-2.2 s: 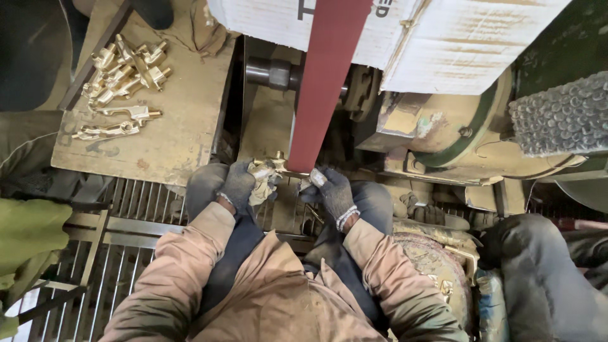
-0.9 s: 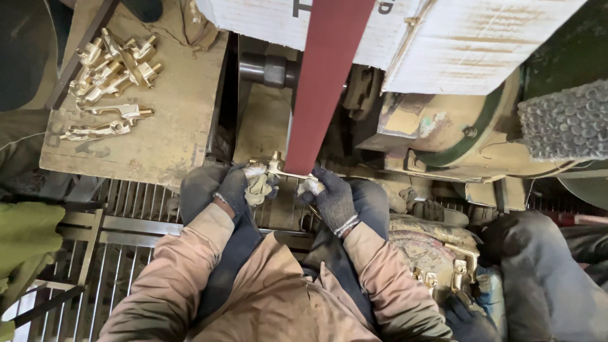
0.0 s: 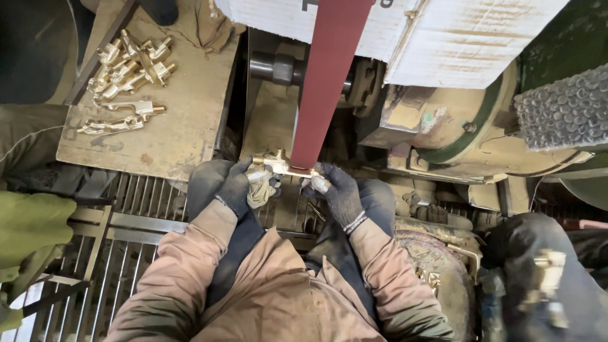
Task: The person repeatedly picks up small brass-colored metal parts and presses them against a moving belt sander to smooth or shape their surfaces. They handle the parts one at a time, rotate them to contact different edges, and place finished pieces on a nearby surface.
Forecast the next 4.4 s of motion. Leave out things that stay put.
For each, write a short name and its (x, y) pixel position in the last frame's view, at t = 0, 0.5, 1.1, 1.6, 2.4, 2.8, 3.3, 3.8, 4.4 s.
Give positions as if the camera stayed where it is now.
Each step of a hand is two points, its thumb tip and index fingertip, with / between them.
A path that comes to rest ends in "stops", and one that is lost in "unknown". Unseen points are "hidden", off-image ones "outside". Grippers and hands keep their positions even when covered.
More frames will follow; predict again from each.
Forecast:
brass tap body casting: (289, 168) (291, 168) (314, 226) (351, 230) (314, 232) (305, 177) (304, 171) stops
dirty crumpled rag: (260, 189) (271, 183) (290, 243) (204, 211) (271, 236) (269, 189) (274, 185) stops
left hand: (269, 167)/(275, 158) (275, 161)/(284, 160) (300, 253)/(304, 218) (218, 230)/(207, 191) (285, 242)/(292, 216) (283, 192)/(285, 170) (286, 176)/(289, 167) (289, 167)/(294, 164) (284, 172)/(290, 168)
right hand: (315, 177)/(310, 167) (317, 162)/(308, 163) (333, 225)/(314, 210) (367, 207)/(341, 203) (328, 246)/(331, 216) (322, 187)/(325, 166) (320, 174)/(319, 161) (319, 165)/(317, 165) (323, 172)/(321, 159)

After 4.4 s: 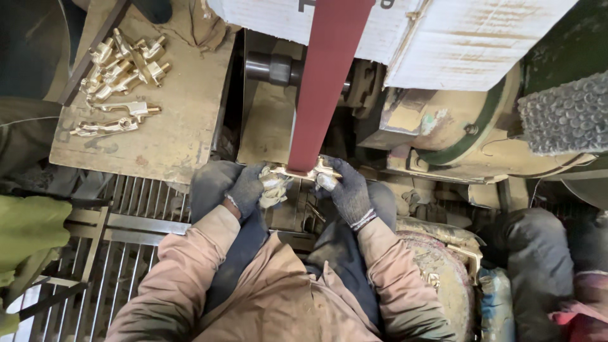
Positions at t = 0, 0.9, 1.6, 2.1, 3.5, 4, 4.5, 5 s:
brass tap body casting: (302, 174) (302, 171) (309, 221) (306, 195) (308, 190) (316, 179) (308, 181) (304, 175)
dirty crumpled rag: (274, 190) (279, 189) (268, 225) (265, 205) (274, 200) (285, 192) (269, 195) (273, 192)
left hand: (282, 175)/(288, 170) (286, 173)/(291, 176) (278, 226)/(288, 206) (278, 206)/(279, 180) (282, 188)/(289, 179) (297, 175)/(301, 172) (277, 187)/(284, 176) (276, 179)/(284, 172)
right hand: (321, 174)/(320, 161) (328, 162)/(320, 165) (330, 237)/(334, 211) (325, 208)/(328, 185) (328, 197)/(326, 182) (335, 184)/(332, 173) (326, 185)/(327, 168) (323, 176)/(319, 165)

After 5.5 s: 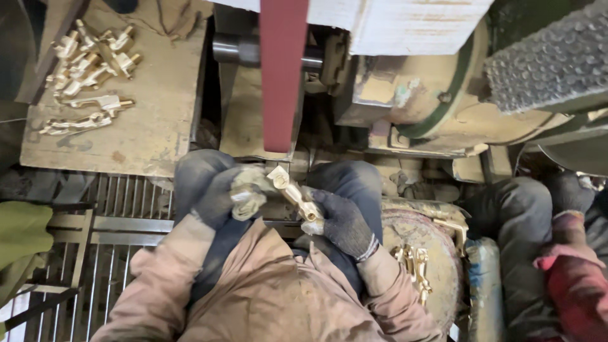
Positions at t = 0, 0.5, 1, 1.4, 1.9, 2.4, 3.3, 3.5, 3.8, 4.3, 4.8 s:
brass tap body casting: (295, 196) (422, 227) (439, 269) (431, 262) stops
brass tap body casting: (78, 124) (78, 124) (78, 124) (78, 124) (78, 124) (87, 122) (140, 171) (182, 186) (274, 215) (296, 207) (288, 159)
dirty crumpled rag: (249, 192) (157, 193) (182, 191) (187, 186) (116, 152) (60, 120) (94, 180) (132, 197) (232, 212) (255, 206) (259, 173)
left hand: (253, 193)/(261, 173) (164, 209)/(149, 178) (202, 202)/(180, 169) (194, 185)/(185, 161) (131, 145)/(112, 129) (75, 113)/(52, 97) (111, 171)/(93, 158) (135, 193)/(131, 180) (246, 220)/(239, 197) (271, 221)/(269, 194) (277, 170)/(275, 161)
right hand: (304, 229)/(303, 195) (421, 249)/(425, 232) (435, 280)/(443, 272) (422, 232)/(427, 220) (350, 183)/(356, 179) (350, 170)/(356, 168) (340, 178)/(344, 171) (292, 209)/(296, 192) (279, 232)/(281, 204) (315, 219)/(316, 187) (302, 164)/(311, 142)

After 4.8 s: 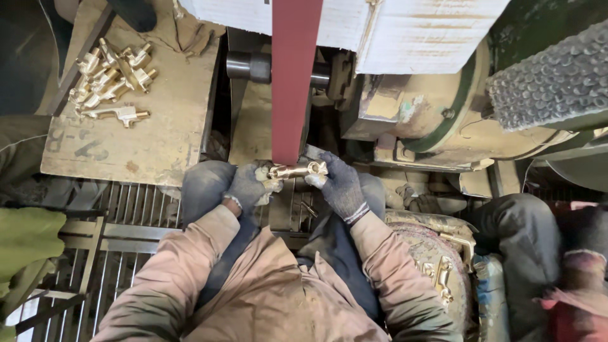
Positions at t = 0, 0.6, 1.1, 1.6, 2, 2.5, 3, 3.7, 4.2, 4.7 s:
brass tap body casting: (295, 171) (294, 170) (288, 171) (284, 171) (283, 171) (302, 212) (286, 212) (274, 164) stops
dirty crumpled rag: (267, 184) (273, 185) (273, 195) (272, 195) (267, 195) (253, 211) (247, 217) (247, 177) (257, 176) (250, 179)
left hand: (284, 182)/(282, 173) (289, 182)/(282, 173) (287, 191)/(290, 180) (284, 184)/(288, 179) (278, 178)/(284, 180) (262, 214)/(270, 189) (254, 212)/(266, 191) (261, 159)/(262, 141) (264, 152)/(268, 149) (258, 163)/(262, 149)
right hand: (308, 176)/(318, 156) (303, 163)/(313, 141) (299, 143)/(300, 133) (301, 132)/(294, 136) (298, 142)/(294, 151) (322, 223)/(328, 206) (316, 232)/(312, 202) (300, 169)/(295, 162) (301, 156)/(296, 162) (303, 168)/(297, 162)

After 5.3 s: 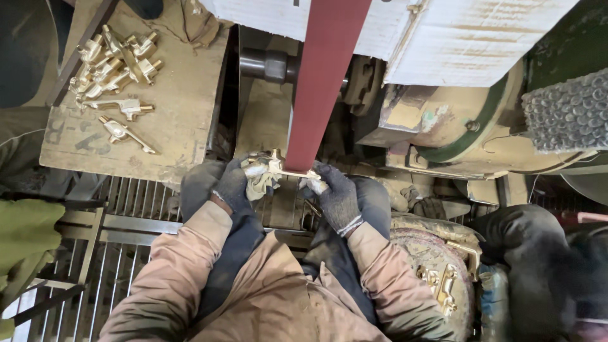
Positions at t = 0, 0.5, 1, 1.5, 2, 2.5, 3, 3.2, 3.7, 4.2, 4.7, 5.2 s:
brass tap body casting: (286, 170) (283, 166) (284, 198) (298, 226) (314, 237) (352, 235) (304, 260) (303, 241) (302, 198) (300, 174) stops
dirty crumpled rag: (260, 181) (260, 177) (252, 213) (257, 248) (289, 259) (200, 228) (274, 227) (265, 224) (263, 199) (272, 182) stops
left hand: (268, 160)/(275, 157) (269, 155)/(278, 155) (255, 200)/(256, 187) (272, 238)/(272, 209) (295, 278)/(301, 239) (221, 239)/(196, 203) (281, 256)/(282, 208) (275, 247)/(280, 208) (275, 210)/(274, 182) (279, 177)/(280, 165) (283, 174)/(280, 173) (280, 177)/(282, 170)
right hand: (310, 180)/(308, 166) (304, 176)/(303, 179) (316, 210)/(316, 193) (335, 243)/(329, 208) (336, 237)/(313, 219) (369, 228)/(344, 219) (323, 252)/(299, 249) (328, 268)/(319, 231) (322, 214)/(326, 202) (319, 178)/(319, 163) (322, 162)/(318, 163) (323, 170)/(319, 163)

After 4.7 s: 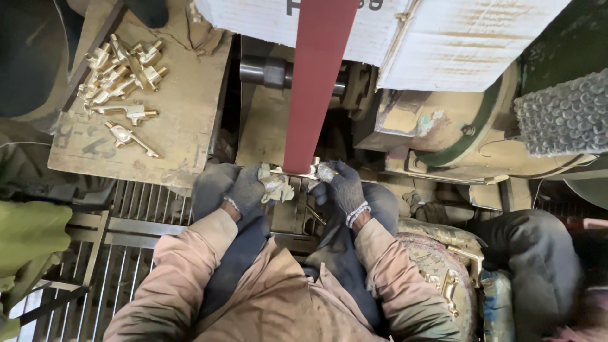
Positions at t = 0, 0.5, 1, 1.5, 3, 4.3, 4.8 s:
brass tap body casting: (299, 174) (300, 177) (299, 175) (300, 176) (311, 220) (311, 182) (302, 178)
dirty crumpled rag: (276, 187) (276, 187) (276, 189) (274, 187) (277, 220) (286, 192) (274, 191)
left hand: (282, 178)/(280, 177) (280, 181)/(281, 174) (281, 177)/(280, 177) (267, 172)/(260, 180) (283, 215)/(290, 203) (293, 178)/(294, 177) (275, 180)/(281, 172)
right hand: (321, 166)/(317, 167) (321, 174)/(318, 167) (321, 166)/(316, 168) (318, 170)/(315, 175) (329, 237)/(327, 220) (331, 186)/(328, 176) (320, 183)/(319, 168)

